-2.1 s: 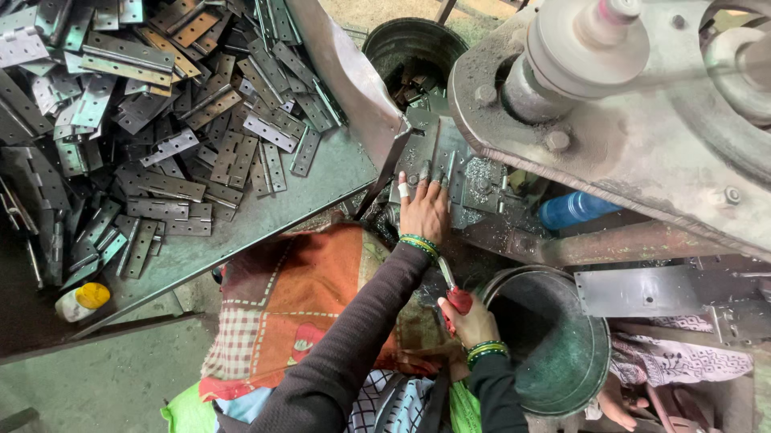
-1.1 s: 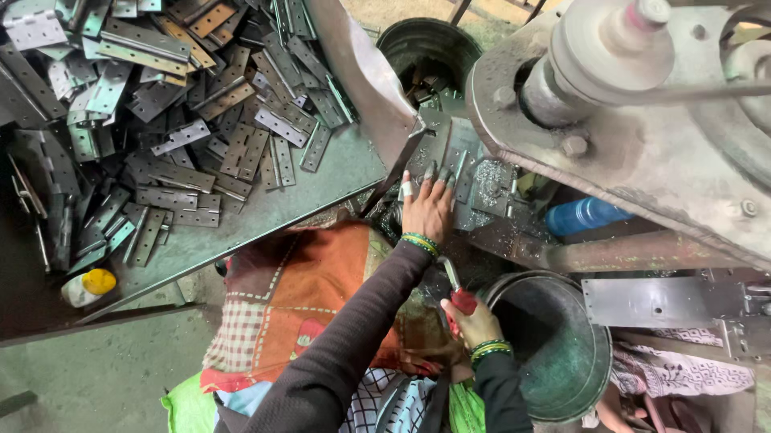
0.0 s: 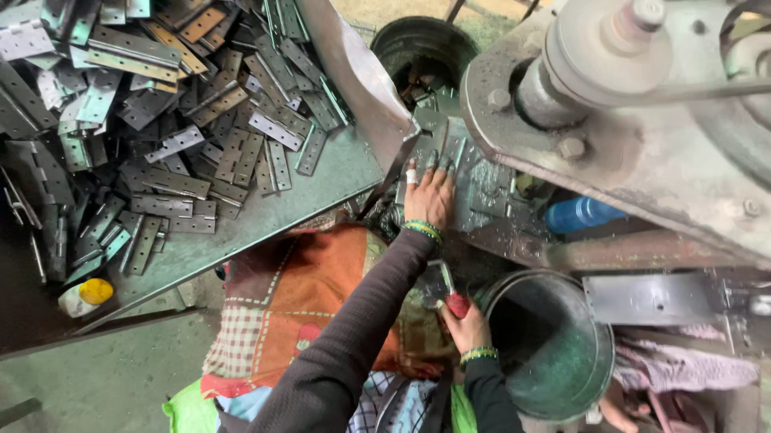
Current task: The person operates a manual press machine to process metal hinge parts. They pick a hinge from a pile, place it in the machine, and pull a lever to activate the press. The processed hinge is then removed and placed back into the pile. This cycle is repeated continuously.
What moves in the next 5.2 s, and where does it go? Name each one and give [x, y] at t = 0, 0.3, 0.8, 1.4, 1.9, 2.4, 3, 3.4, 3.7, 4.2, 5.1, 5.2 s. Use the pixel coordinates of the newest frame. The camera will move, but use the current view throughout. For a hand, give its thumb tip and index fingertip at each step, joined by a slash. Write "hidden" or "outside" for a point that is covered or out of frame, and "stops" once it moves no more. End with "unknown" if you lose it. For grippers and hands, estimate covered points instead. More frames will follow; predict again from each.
steel hinge: [310, 152] [310, 152] [310, 152] [310, 152] [313, 145] [323, 171] [323, 159] [320, 162] [306, 181] [443, 205] [455, 187] [453, 187]
left hand: [443, 190]/[450, 170] [446, 184]/[452, 161] [437, 191]/[447, 169] [395, 228]/[401, 205] [308, 162]/[299, 157] [310, 178]/[301, 169] [322, 175]/[312, 172] [303, 165]/[300, 161] [312, 189]/[299, 190] [442, 214]/[423, 193] [453, 208]/[446, 182] [449, 213]/[445, 192]
right hand: [439, 304]/[455, 299] [455, 303]/[475, 304] [446, 307]/[460, 309] [448, 306]/[468, 305] [446, 307]/[466, 307] [446, 307]/[466, 304] [445, 306]/[466, 305] [446, 307]/[465, 303] [446, 307]/[467, 307] [447, 307]/[464, 302] [444, 304]/[460, 298] [445, 307]/[459, 309]

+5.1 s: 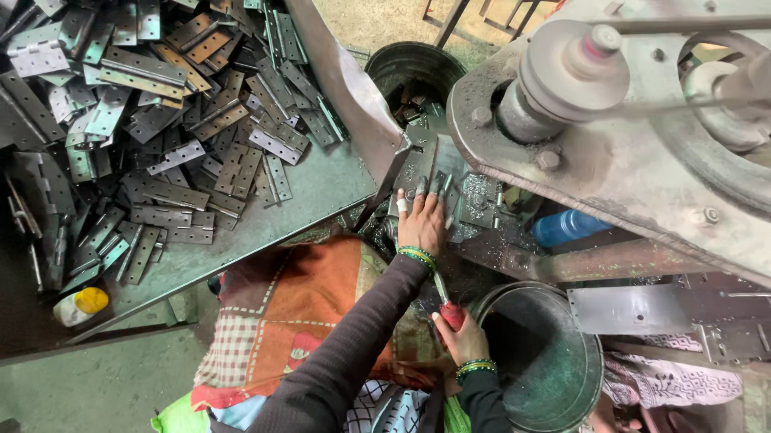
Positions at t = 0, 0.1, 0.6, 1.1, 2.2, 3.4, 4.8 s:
steel hinge: [445, 200] [443, 200] [440, 202] [446, 188] [447, 182] [447, 162] [445, 212]
left hand: [443, 219]/[436, 195] [438, 224]/[435, 204] [433, 231]/[433, 210] [433, 217]/[437, 201] [432, 211]/[437, 189] [442, 183]/[445, 161] [433, 242]/[434, 208]

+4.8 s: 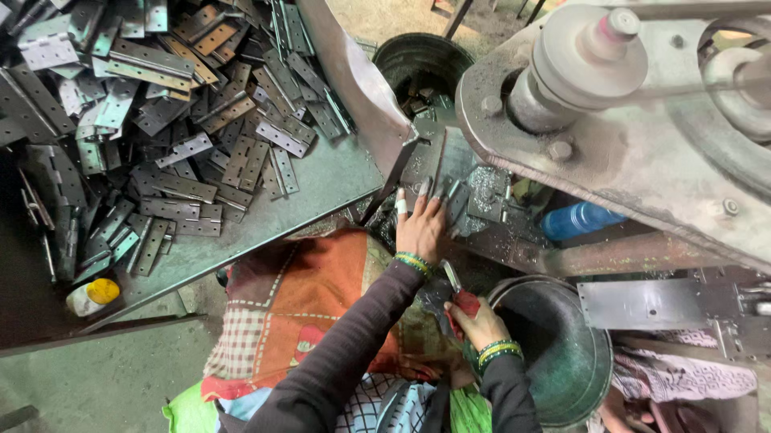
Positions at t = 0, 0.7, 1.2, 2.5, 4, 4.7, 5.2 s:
steel hinge: [453, 204] [452, 200] [453, 197] [451, 196] [454, 183] [455, 172] [454, 171]
left hand: [441, 235]/[442, 200] [441, 226]/[443, 207] [441, 226]/[443, 206] [438, 225]/[440, 206] [441, 216]/[443, 198] [442, 204]/[444, 189] [440, 207]/[443, 186]
right hand: [448, 305]/[467, 310] [450, 306]/[467, 312] [441, 307]/[459, 307] [439, 306]/[452, 302] [446, 308]/[461, 307] [455, 305]/[474, 308] [448, 307]/[456, 318]

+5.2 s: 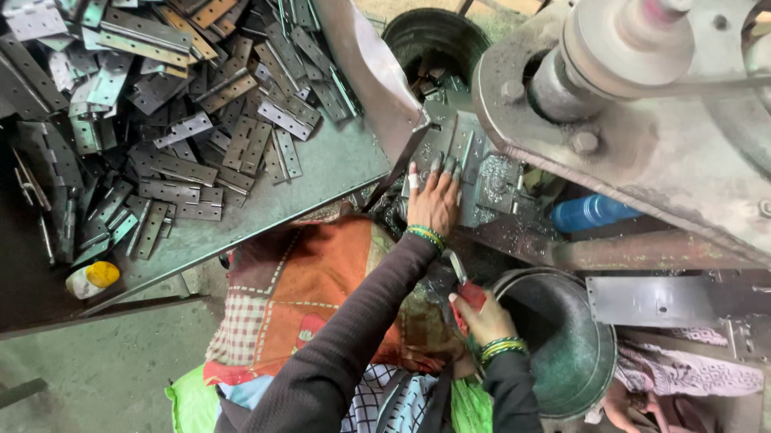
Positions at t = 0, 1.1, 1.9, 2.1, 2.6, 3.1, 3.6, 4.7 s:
steel hinge: [247, 144] [247, 144] [236, 148] [239, 147] [407, 203] [444, 208] [462, 187] [461, 187]
left hand: [449, 197]/[452, 175] [452, 203]/[454, 181] [256, 155]/[236, 150] [241, 168]/[229, 165] [394, 224]/[399, 217] [432, 238]/[416, 210] [459, 218]/[455, 186] [450, 218]/[450, 193]

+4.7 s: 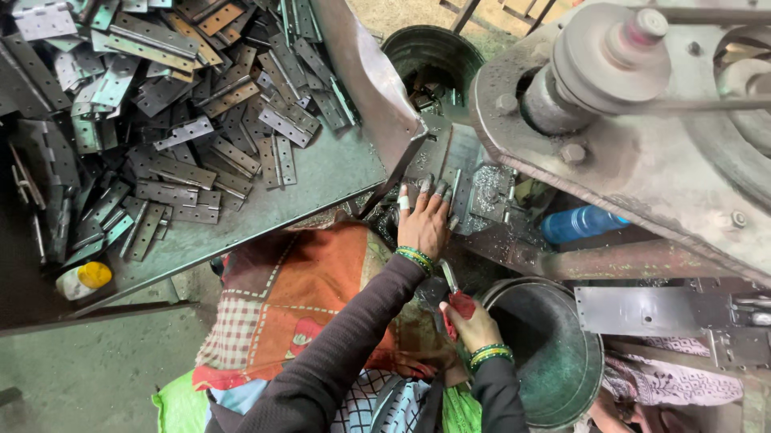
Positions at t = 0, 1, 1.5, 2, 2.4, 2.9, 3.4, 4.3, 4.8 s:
steel hinge: [455, 195] [456, 195] [456, 194] [455, 193] [457, 192] [457, 191] [457, 189] [460, 179] [462, 171]
left hand: [444, 225]/[445, 200] [444, 229]/[445, 201] [443, 229]/[445, 201] [442, 226]/[445, 197] [442, 224]/[445, 201] [440, 223]/[444, 199] [444, 217]/[446, 198] [448, 208]/[449, 191] [451, 197]/[450, 180]
right hand: [444, 303]/[450, 306] [440, 307]/[448, 308] [447, 307]/[455, 313] [436, 303]/[447, 299] [442, 305]/[450, 306] [443, 307]/[457, 311] [446, 305]/[453, 314] [437, 304]/[449, 301] [450, 304]/[466, 309]

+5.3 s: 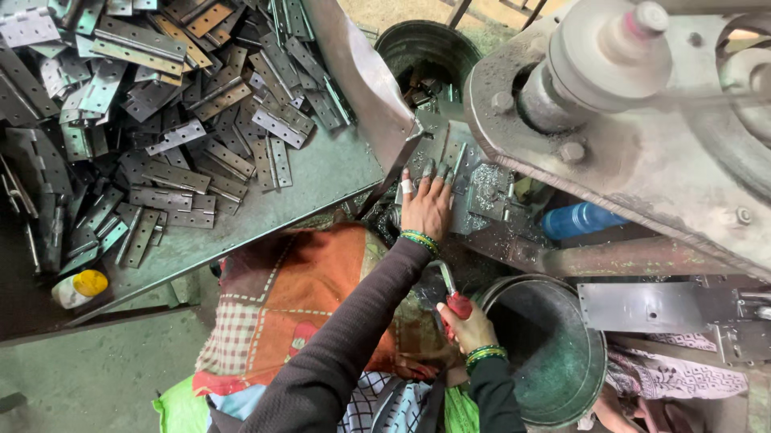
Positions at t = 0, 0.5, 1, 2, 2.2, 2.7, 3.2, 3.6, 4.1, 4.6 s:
steel hinge: [458, 166] [458, 166] [457, 165] [460, 152] [460, 150] [460, 147] [459, 148] [459, 168] [458, 186] [458, 219]
left hand: [448, 198]/[446, 182] [446, 199]/[447, 181] [444, 199]/[445, 182] [446, 192]/[450, 175] [450, 184]/[450, 167] [449, 184]/[451, 166] [465, 187]/[454, 151] [452, 238]/[446, 194] [448, 237]/[445, 194] [438, 236]/[450, 223]
right hand: [440, 307]/[450, 318] [438, 306]/[453, 304] [436, 303]/[451, 299] [446, 304]/[463, 304] [435, 305]/[453, 305] [438, 304]/[454, 298] [445, 306]/[461, 309] [444, 304]/[466, 305] [445, 304]/[463, 305] [445, 306]/[459, 306]

